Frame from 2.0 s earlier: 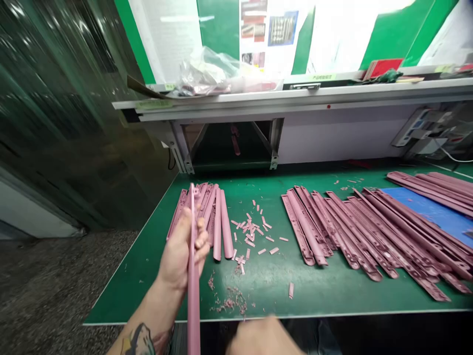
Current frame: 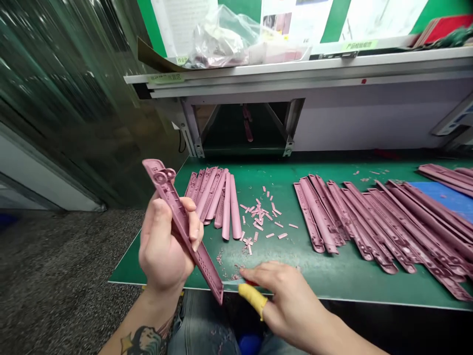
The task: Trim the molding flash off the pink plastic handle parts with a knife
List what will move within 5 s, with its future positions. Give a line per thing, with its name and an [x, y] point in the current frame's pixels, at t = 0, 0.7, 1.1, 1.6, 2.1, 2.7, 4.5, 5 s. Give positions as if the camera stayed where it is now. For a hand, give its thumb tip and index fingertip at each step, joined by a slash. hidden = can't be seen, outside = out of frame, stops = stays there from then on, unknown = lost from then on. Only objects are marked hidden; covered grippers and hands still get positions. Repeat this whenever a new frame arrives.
red-handled trimming knife: [245, 282] [249, 262] [279, 255] [255, 257] [259, 267] [256, 253] [250, 150] [277, 237]
pink plastic handle part: [185, 227] [143, 215] [204, 237] [184, 220] [166, 266] [220, 278] [240, 120] hidden
left hand: [165, 199]/[179, 195] [115, 208]/[140, 180] [216, 244]/[204, 214] [203, 247]/[236, 247] [205, 273]/[231, 251] [229, 287]/[235, 251] [219, 190]/[216, 178] unknown
right hand: [245, 285]/[236, 275] [245, 276]/[239, 274] [249, 264]/[252, 276] [252, 279]/[250, 259] [258, 269]/[264, 271] [252, 252]/[261, 260] [240, 143]/[243, 144] [246, 239]/[246, 228]

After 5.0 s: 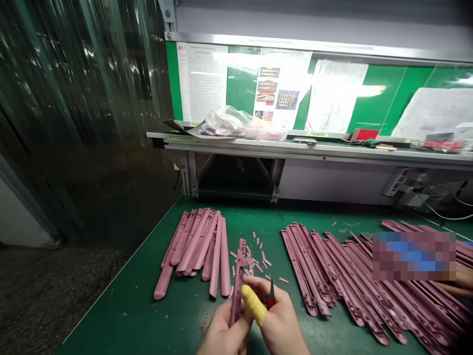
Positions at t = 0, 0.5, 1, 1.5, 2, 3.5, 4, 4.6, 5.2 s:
red-handled trimming knife: [271, 297] [269, 280] [258, 328] [256, 309] [261, 283] [234, 321] [270, 238] [243, 272] [242, 310]
pink plastic handle part: [236, 296] [208, 324] [194, 352] [176, 326] [191, 326] hidden [231, 331] [221, 347] [203, 328]
right hand: [242, 299]/[240, 284] [264, 291]/[254, 283] [259, 341]/[244, 314] [260, 318]/[241, 293] [256, 290]/[244, 271] [236, 326]/[231, 310] [271, 247]/[263, 238] [234, 285]/[251, 285] outside

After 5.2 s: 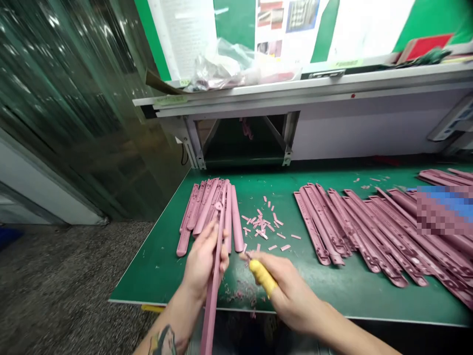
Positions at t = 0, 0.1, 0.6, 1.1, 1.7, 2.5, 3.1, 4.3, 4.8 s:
red-handled trimming knife: [251, 260] [255, 234] [254, 228] [255, 231] [258, 311] [272, 285] [256, 280] [284, 259] [234, 299]
pink plastic handle part: [215, 274] [226, 267] [253, 267] [255, 268] [173, 240] [196, 253] [194, 240] hidden [203, 269]
left hand: [219, 219]/[219, 214] [227, 232]/[227, 226] [237, 252]/[238, 241] [238, 251]/[239, 240] [187, 266]/[187, 241] unknown
right hand: [246, 296]/[239, 298] [254, 246]/[243, 245] [241, 230]/[255, 249] [246, 234]/[259, 251] [234, 310]/[227, 310] [242, 288]/[241, 296] [242, 295]/[264, 287] [271, 241]/[265, 254] [213, 354]/[240, 320]

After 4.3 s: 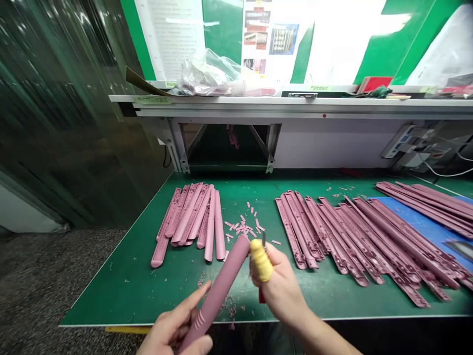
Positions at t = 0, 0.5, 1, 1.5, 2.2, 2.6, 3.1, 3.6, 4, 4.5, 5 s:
red-handled trimming knife: [263, 268] [212, 314] [210, 327] [222, 332] [273, 252] [284, 247] [258, 263] [266, 247] [259, 228] [260, 268] [245, 239]
pink plastic handle part: hidden [178, 285] [188, 283] [186, 272] [260, 235] [300, 220] stops
pink plastic handle part: [210, 226] [210, 226] [210, 226] [210, 226] [210, 226] [206, 221] [193, 282] [184, 267] [191, 271] [205, 276] [205, 278]
right hand: [251, 250]/[246, 263] outside/[218, 336] outside/[217, 347] outside/[209, 337] [258, 251]/[260, 262] [288, 253]/[277, 244] [260, 273]/[243, 244] [263, 259]/[243, 237] [254, 241]/[241, 225] [246, 254]/[239, 250] unknown

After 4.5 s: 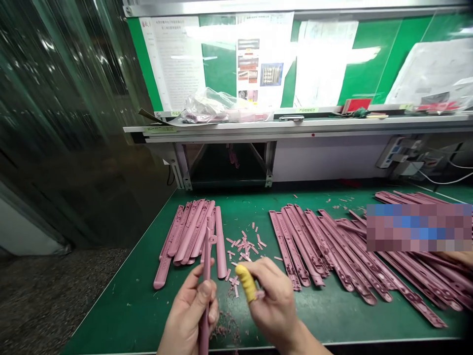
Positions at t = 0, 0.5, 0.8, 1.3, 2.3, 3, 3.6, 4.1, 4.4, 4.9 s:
red-handled trimming knife: [257, 286] [243, 257] [236, 243] [218, 330] [259, 228] [238, 244] [238, 244] [239, 244] [241, 248] [241, 256]
pink plastic handle part: [205, 296] [206, 299] [217, 307] [208, 321] [224, 299] [214, 315] [196, 277] [218, 291] [219, 294] [216, 298]
left hand: [212, 277]/[212, 265] [206, 272]/[207, 269] [221, 278]/[226, 271] [211, 255]/[217, 255] [225, 265]/[232, 261] [223, 279]/[225, 262] [203, 234]/[205, 227] [218, 278]/[223, 263] [219, 282]/[224, 266] [219, 289]/[224, 272]

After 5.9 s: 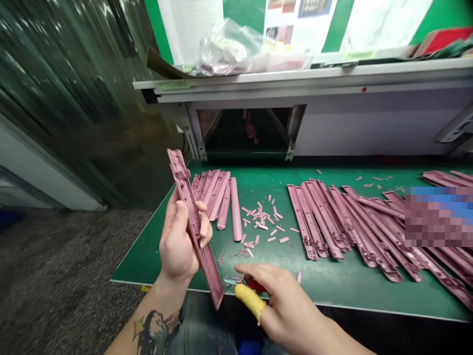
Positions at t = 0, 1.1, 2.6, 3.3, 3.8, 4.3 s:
red-handled trimming knife: [250, 283] [274, 272] [262, 251] [230, 287] [229, 298] [241, 309]
pink plastic handle part: [195, 227] [206, 239] [220, 272] [215, 244] [216, 245] [215, 239]
left hand: [183, 205]/[190, 190] [219, 251]/[219, 228] [232, 285]/[235, 243] [221, 217]/[219, 220] [213, 219]/[226, 211] [221, 218]/[219, 211]
right hand: [243, 287]/[233, 275] [248, 273]/[249, 280] [249, 248]/[259, 268] [209, 336]/[236, 305] [212, 341]/[235, 310] [237, 330]/[227, 312]

